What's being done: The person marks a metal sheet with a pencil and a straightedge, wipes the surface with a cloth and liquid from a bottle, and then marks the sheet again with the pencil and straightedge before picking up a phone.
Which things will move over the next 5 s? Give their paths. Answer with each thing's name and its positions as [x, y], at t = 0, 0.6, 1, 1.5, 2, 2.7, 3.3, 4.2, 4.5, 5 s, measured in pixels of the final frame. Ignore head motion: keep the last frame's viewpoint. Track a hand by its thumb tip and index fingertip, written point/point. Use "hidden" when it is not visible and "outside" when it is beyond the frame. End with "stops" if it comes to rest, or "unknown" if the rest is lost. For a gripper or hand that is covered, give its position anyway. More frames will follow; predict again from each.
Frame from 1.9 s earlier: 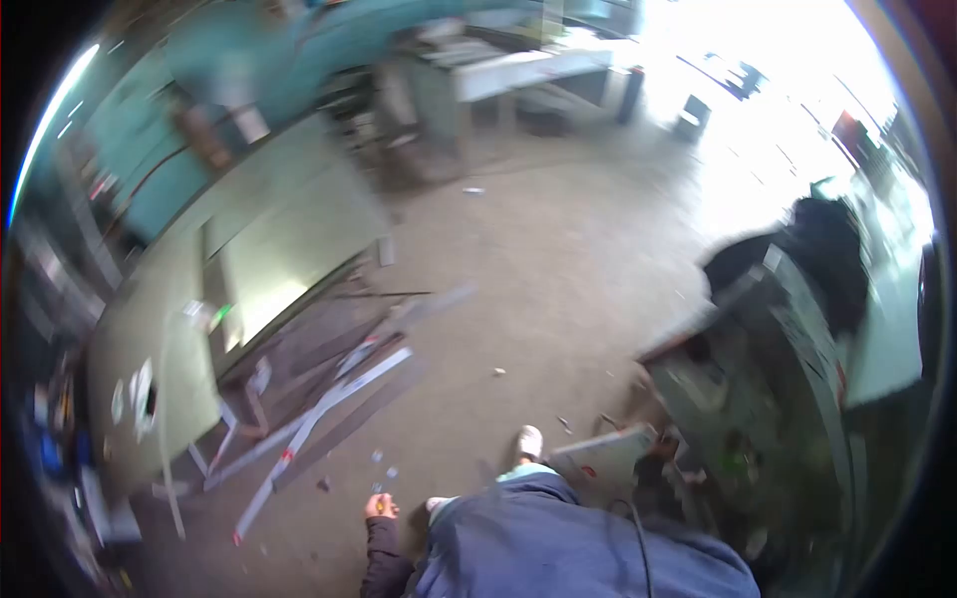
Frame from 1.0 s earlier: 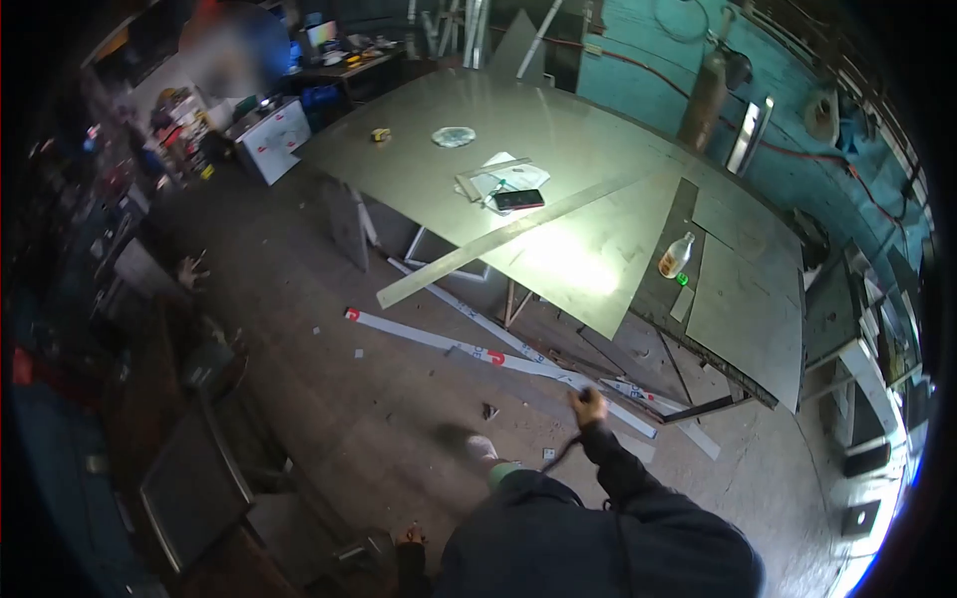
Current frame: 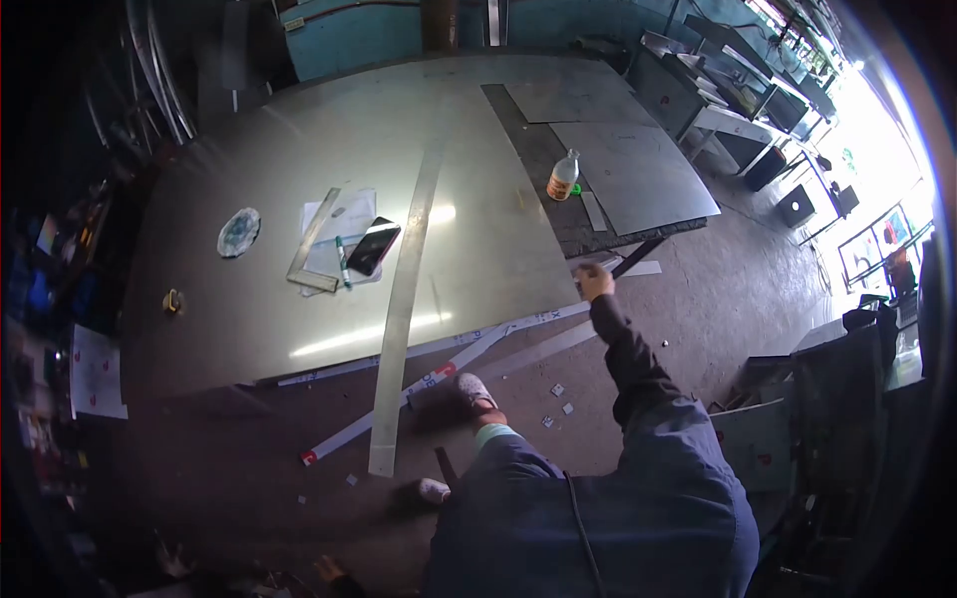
yellow pencil: [329, 565] [369, 437] [355, 390] [261, 434] [191, 440] [149, 348] [139, 363] [153, 335] [171, 324] [174, 322]
long metal straightedge: [407, 284] [414, 251] [431, 191] stops
green pencil sharpener: [576, 190] [503, 228] [425, 273] [299, 354] [214, 409] [163, 337] [144, 352] [168, 331] [204, 308] [260, 304]
left hand: [332, 552]/[315, 549] [393, 436]/[383, 437] [367, 388]/[358, 379] [264, 449]/[254, 437] [193, 457]/[185, 446] [147, 361]/[144, 350] [134, 364]/[143, 374] [149, 343]/[151, 332] [168, 328]/[168, 321] [171, 298]/[161, 294]
right hand: [578, 270]/[579, 266] [575, 204]/[577, 189] [607, 185]/[611, 188] [300, 350]/[296, 336] [212, 412]/[210, 397] [167, 342]/[159, 334] [144, 357]/[145, 349] [161, 334]/[169, 331] [197, 303]/[206, 311] [254, 310]/[258, 294]

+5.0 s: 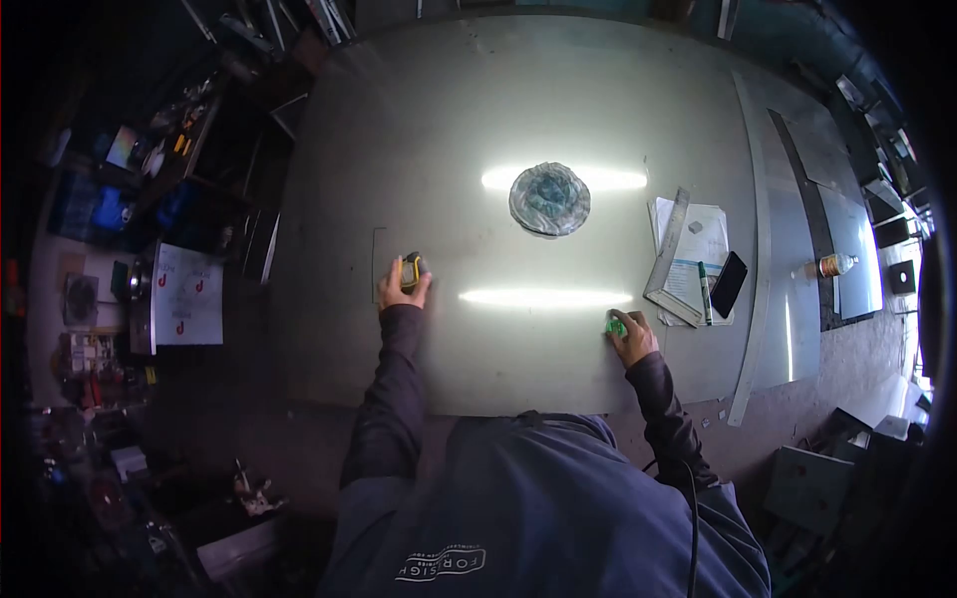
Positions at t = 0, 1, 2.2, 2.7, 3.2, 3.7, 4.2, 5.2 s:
yellow pencil: [487, 343] [474, 328] [575, 306] [619, 320] hidden hidden hidden [474, 331]
yellow and black tape measure: [411, 271] [557, 268] stops
clear bottle with orange label: [836, 265] [836, 265] [831, 230] [639, 286] [452, 366] [445, 370] [497, 322] [483, 337]
round patterned cloth: [549, 199] [549, 199] [549, 199] [549, 199] [547, 197] [587, 204] [555, 268] [509, 278]
left hand: [427, 276]/[396, 262] [486, 326]/[479, 338] [599, 299]/[587, 292] [640, 338]/[615, 267] [468, 387]/[423, 349] [460, 387]/[415, 352] [509, 354]/[480, 302] [491, 369]/[469, 329]
right hand: [611, 334]/[618, 313] [799, 327]/[808, 326] [850, 235]/[852, 222] [683, 286]/[687, 250] [511, 224]/[516, 183] [571, 223]/[581, 201] [590, 275]/[557, 257] [536, 259]/[499, 263]

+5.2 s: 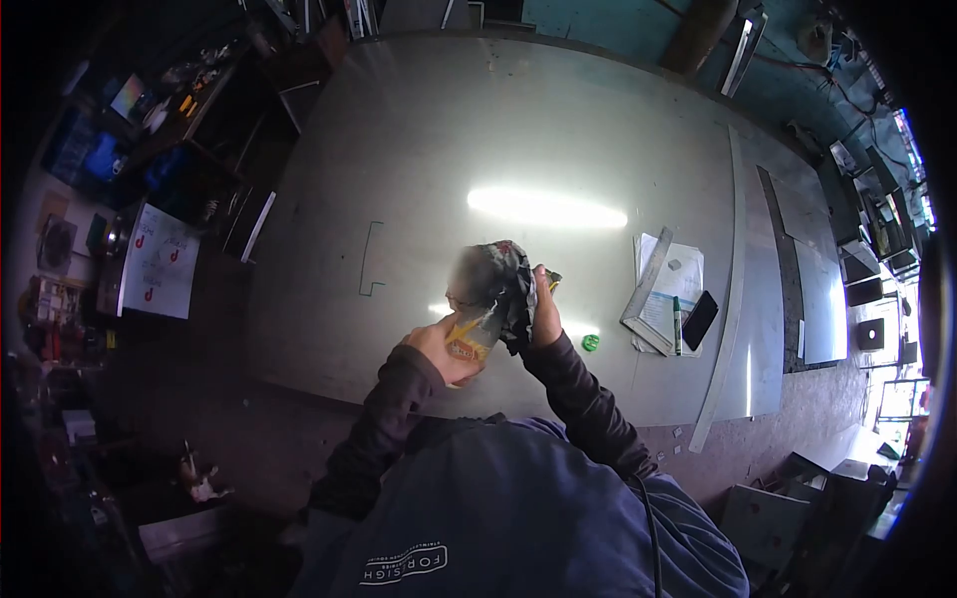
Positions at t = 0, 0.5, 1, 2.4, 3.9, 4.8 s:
yellow pencil: [467, 329] [470, 330] [474, 333] hidden [303, 464] [309, 479]
clear bottle with orange label: [473, 336] [474, 348] [478, 354] hidden [504, 328] [504, 328]
round patterned cloth: [498, 287] [497, 292] [494, 297] [402, 236] [374, 296] [426, 216]
left hand: [479, 366]/[461, 327] [481, 370]/[464, 334] [489, 375]/[472, 337] [385, 413]/[379, 405] [308, 457]/[309, 456] [312, 473]/[314, 472]
right hand: [536, 268]/[499, 267] [542, 272]/[503, 268] [533, 277]/[500, 277] [407, 244]/[411, 234] [376, 294]/[377, 276] [404, 243]/[410, 233]

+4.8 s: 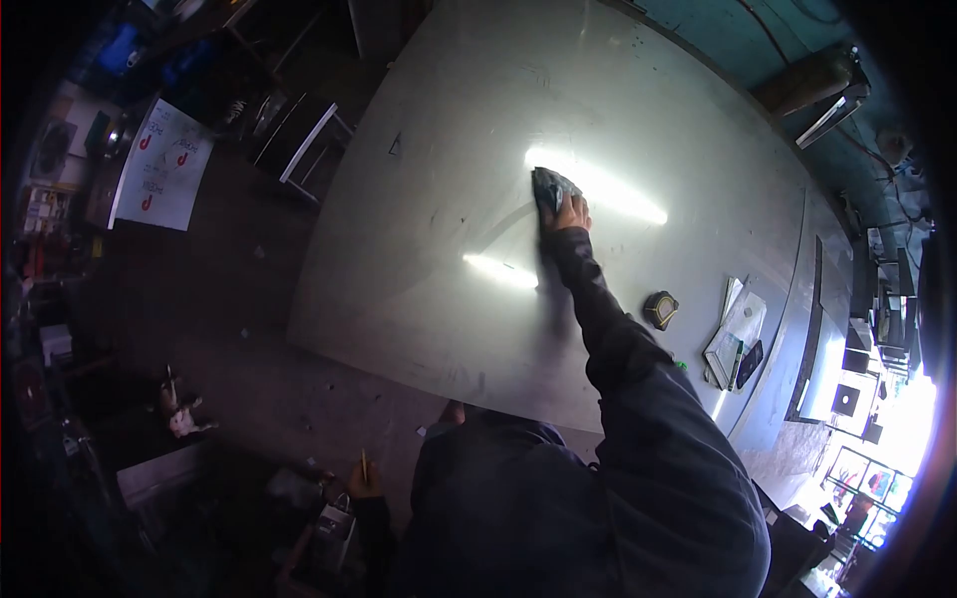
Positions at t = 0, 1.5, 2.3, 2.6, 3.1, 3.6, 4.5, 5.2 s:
yellow pencil: [365, 468] [522, 393] [492, 430] [375, 457] [334, 456] [419, 411] [418, 388] [439, 400]
long metal straightedge: [788, 314] [788, 314] [786, 283] [740, 244] [534, 255] [482, 246] [505, 200] [505, 274]
round patterned cloth: [553, 193] [778, 390] [785, 384] stops
left hand: [371, 463]/[369, 459] [538, 395]/[533, 390] [511, 426]/[511, 421] [393, 452]/[397, 447] [344, 453]/[350, 449] [445, 412]/[425, 398] [435, 395]/[429, 390] [451, 404]/[450, 406]
right hand: [532, 219]/[540, 209] [745, 432]/[749, 426] [764, 393]/[773, 387] [723, 358]/[728, 346] [502, 448]/[528, 407] [502, 325]/[534, 280] unknown

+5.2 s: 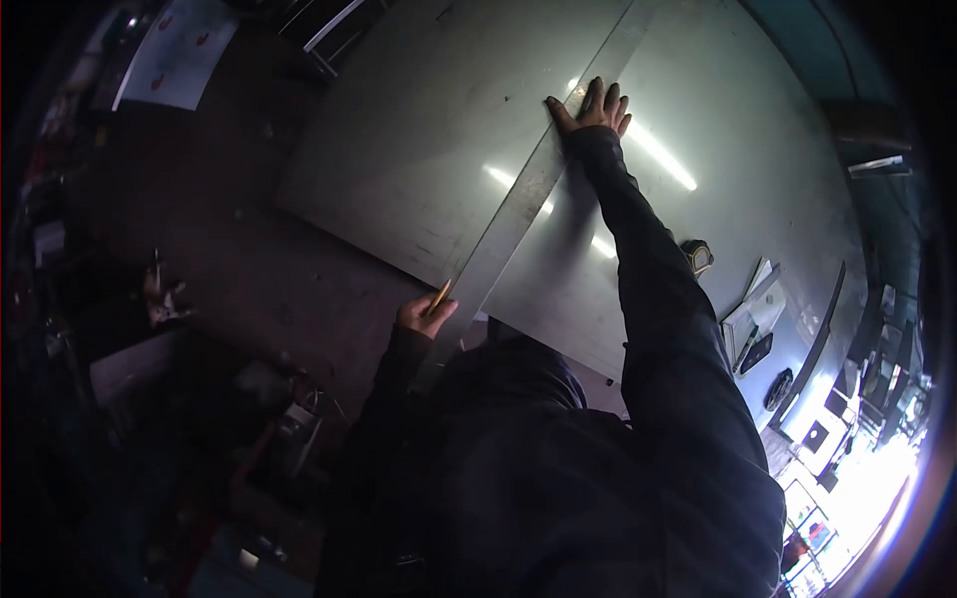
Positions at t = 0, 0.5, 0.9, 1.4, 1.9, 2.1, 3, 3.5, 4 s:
long metal straightedge: [538, 176] [537, 174] [542, 168] [582, 104] [580, 108] [591, 98] [551, 148] [565, 127] [600, 95]

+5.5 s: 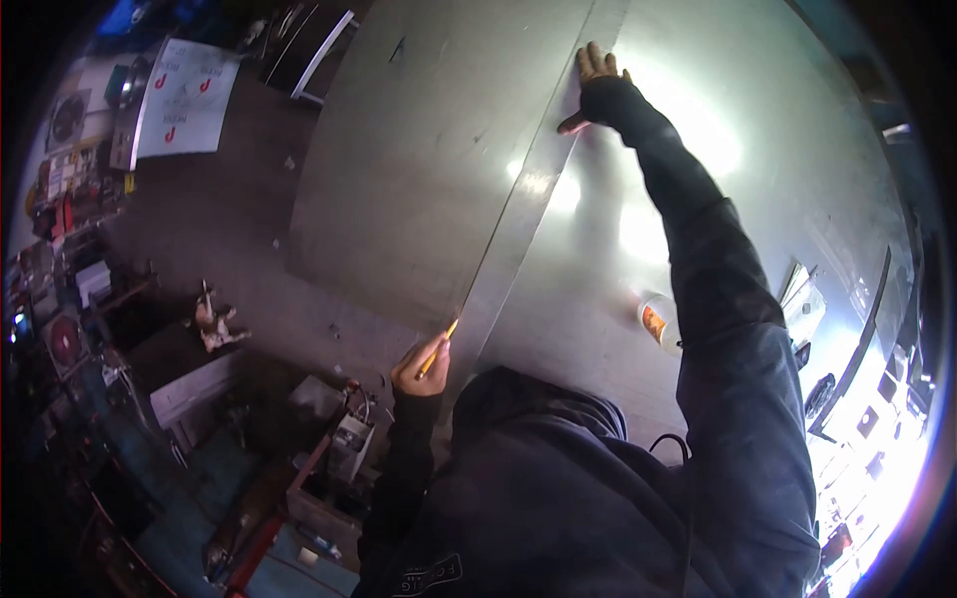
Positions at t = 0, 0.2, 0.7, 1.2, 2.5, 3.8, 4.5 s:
yellow pencil: [438, 347] [450, 320] outside [562, 32] [430, 359] stops
long metal straightedge: [541, 172] [569, 142] [620, 58] [620, 58] [495, 214] [554, 127] [498, 198]
left hand: [442, 344]/[440, 334] [456, 310]/[455, 300] outside [576, 30]/[571, 28] [444, 348]/[445, 346] stops
right hand: [568, 132]/[584, 48] [564, 135]/[583, 52] [552, 114]/[585, 48] [561, 107]/[578, 58] unknown

